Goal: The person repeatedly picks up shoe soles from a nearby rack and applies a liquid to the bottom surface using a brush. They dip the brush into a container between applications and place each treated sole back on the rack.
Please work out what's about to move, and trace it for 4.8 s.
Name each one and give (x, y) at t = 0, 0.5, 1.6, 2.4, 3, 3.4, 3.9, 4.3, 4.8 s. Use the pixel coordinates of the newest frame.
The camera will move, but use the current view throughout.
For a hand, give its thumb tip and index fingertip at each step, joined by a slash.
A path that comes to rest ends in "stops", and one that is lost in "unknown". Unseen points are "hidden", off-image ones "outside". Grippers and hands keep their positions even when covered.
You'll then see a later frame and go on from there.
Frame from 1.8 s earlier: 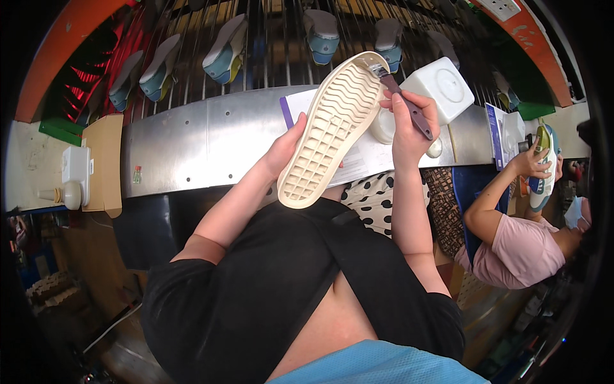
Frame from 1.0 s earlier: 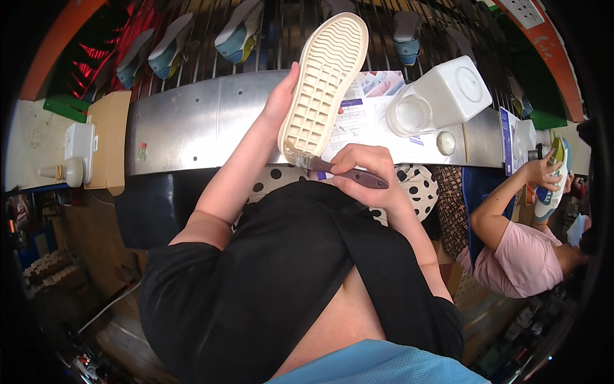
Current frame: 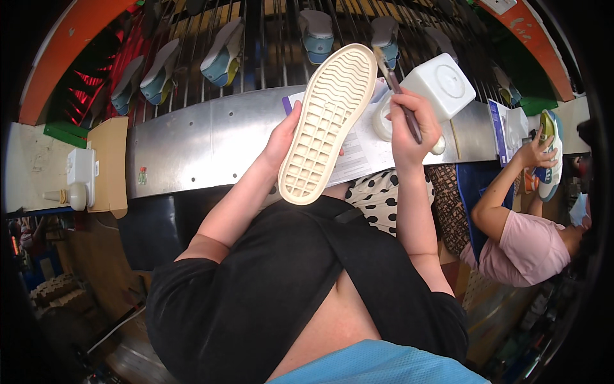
brown-handled brush: (399, 94) (341, 123) (338, 168) (441, 126) (464, 118) (449, 78) (446, 92) stops
left hand: (296, 99)/(337, 109) (287, 96)/(327, 99) (305, 80)/(332, 98) (63, 214)/(46, 115) unknown
right hand: (393, 101)/(392, 96) (346, 135)/(343, 131) (361, 177)/(354, 177) (457, 147)/(460, 135) (469, 129)/(468, 115) (423, 95)/(442, 79) (426, 101)/(437, 95) stops

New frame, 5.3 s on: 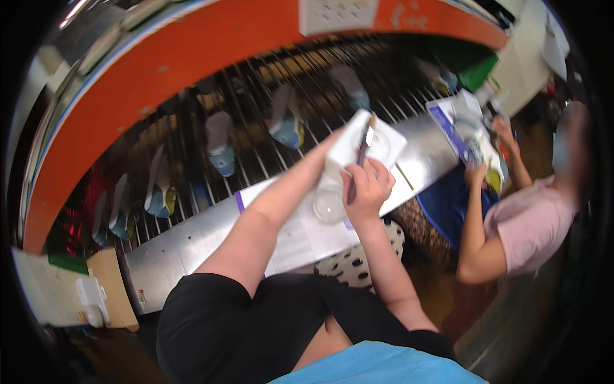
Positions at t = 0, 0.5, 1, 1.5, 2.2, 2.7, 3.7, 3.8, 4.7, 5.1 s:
brown-handled brush: (361, 157) (365, 162) (292, 196) (349, 195) (357, 204) (361, 198) (301, 204) (291, 220) (264, 237) (255, 266)
cream shoe sole: (93, 52) (93, 52) (97, 55) (146, 125) (242, 219) (268, 228) (269, 235) (267, 232) (257, 223) (248, 219)
white plastic liquid container: (360, 161) (356, 168) (349, 175) stops
left hand: (359, 121)/(369, 132) (254, 109)/(264, 103) (93, 54)/(93, 54) unknown
right hand: (347, 174)/(350, 169) (350, 175)/(353, 171) (285, 213)/(286, 206) (353, 205)/(353, 187) (361, 211)/(359, 204) (376, 206)/(368, 205) (305, 204)/(303, 199) (293, 223)/(291, 218) (277, 240)/(269, 238) (267, 270)/(262, 269)

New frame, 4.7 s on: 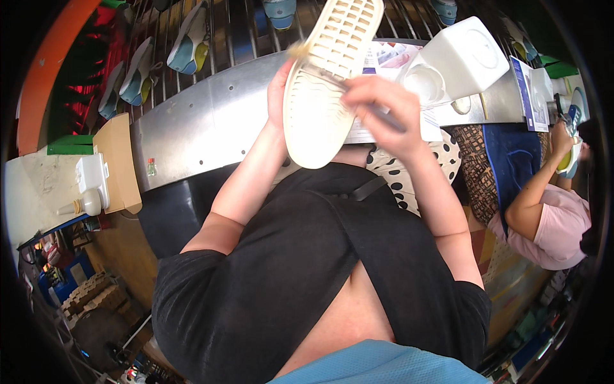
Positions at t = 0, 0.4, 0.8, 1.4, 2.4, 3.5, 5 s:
brown-handled brush: (347, 89) (323, 126) (322, 147) (454, 97) (405, 100) (395, 61) (365, 63)
cream shoe sole: (329, 77) (320, 68) (302, 67) (273, 61) (337, 87) (338, 93) (335, 92)
left hand: (288, 55)/(338, 47) (277, 47)/(337, 40) (263, 38)/(323, 31) (267, 81)/(284, 59) (308, 62)/(350, 72) (305, 72)/(353, 78) (304, 68)/(353, 76)
right hand: (362, 98)/(356, 91) (336, 135)/(333, 131) (332, 148)/(328, 146) (455, 97)/(453, 91) (433, 110)/(430, 102) (399, 67)/(401, 62) (375, 75)/(374, 69)

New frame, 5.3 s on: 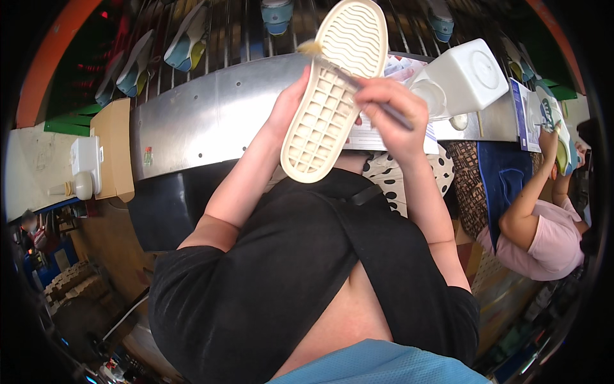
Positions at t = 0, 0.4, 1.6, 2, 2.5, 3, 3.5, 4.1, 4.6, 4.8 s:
brown-handled brush: (357, 85) (323, 142) (421, 63) (460, 42) (450, 62) (461, 65) (471, 87) (451, 97) (448, 123) (437, 117)
cream shoe sole: (333, 91) (305, 72) (322, 81) (341, 97) (315, 89) (176, 101) hidden hidden hidden hidden
cream shoe sole: hidden hidden hidden hidden hidden hidden hidden hidden (240, 31) (296, 63)
left hand: (302, 66)/(346, 74) (269, 46)/(323, 44) (295, 56)/(334, 67) (304, 75)/(350, 93) (284, 69)/(327, 72) (124, 229)/(152, 88) unknown
right hand: (366, 100)/(363, 95) (335, 151)/(330, 147) (421, 76)/(418, 63) (420, 55)/(448, 37) (420, 77)/(440, 55) (443, 79)/(454, 58) (448, 101)/(460, 80) (452, 110)/(443, 93) (448, 123)/(448, 118) (437, 115)/(436, 111)

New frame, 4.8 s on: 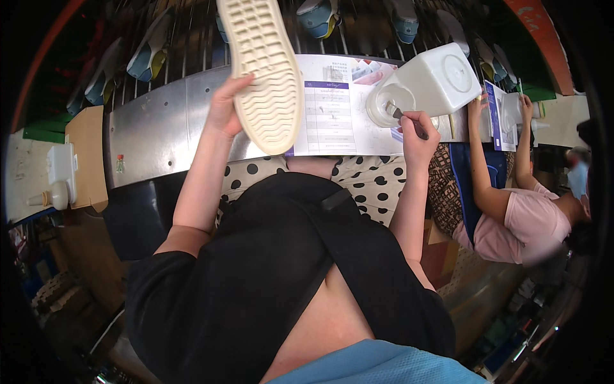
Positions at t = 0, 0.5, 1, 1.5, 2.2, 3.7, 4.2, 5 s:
brown-handled brush: (407, 120) (417, 118) (367, 118) (385, 82) (386, 64) (348, 86) (420, 120) (423, 109)
cream shoe sole: (263, 69) (296, 94) (311, 106) (314, 109) (306, 91) (295, 77) (260, 61) (309, 92)
left hand: (251, 76)/(264, 57) (277, 76)/(313, 81) (289, 81)/(328, 89) (292, 88)/(332, 98) (282, 67)/(329, 73) (268, 53)/(317, 58) (246, 89)/(265, 60) (280, 68)/(321, 77)
right hand: (407, 119)/(405, 115) (432, 136)/(428, 130) (384, 130)/(382, 118) (382, 89)/(385, 79) (375, 74)/(375, 64) (354, 95)/(350, 89) (418, 120)/(418, 115) (439, 130)/(436, 122)

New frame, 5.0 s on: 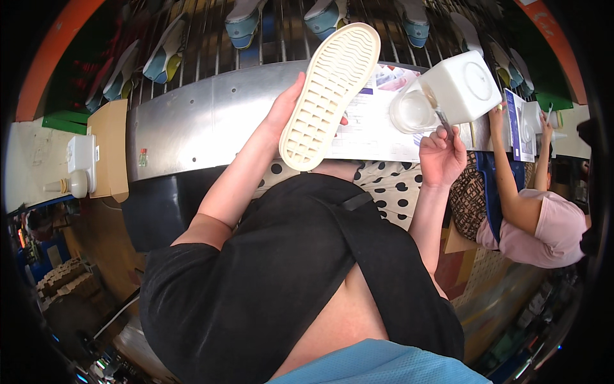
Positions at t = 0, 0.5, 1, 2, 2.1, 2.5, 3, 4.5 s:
brown-handled brush: (440, 115) (377, 98) (421, 82) (380, 74) (400, 70) (410, 73) (356, 94) (381, 142)
cream shoe sole: (328, 96) (340, 100) (340, 103) (332, 99) (333, 106) (334, 102) (335, 101) (312, 91)
left hand: (300, 71)/(340, 81) (304, 75)/(348, 87) (295, 83)/(349, 97) (276, 66)/(346, 86) (277, 71)/(347, 91) (276, 72)/(347, 89) (277, 71)/(351, 91) (242, 46)/(309, 61)
right hand: (456, 137)/(453, 130) (383, 109)/(385, 101) (418, 77)/(423, 76) (387, 91)/(381, 85) (400, 79)/(395, 72) (411, 81)/(412, 75) (365, 104)/(365, 97) (404, 155)/(401, 152)

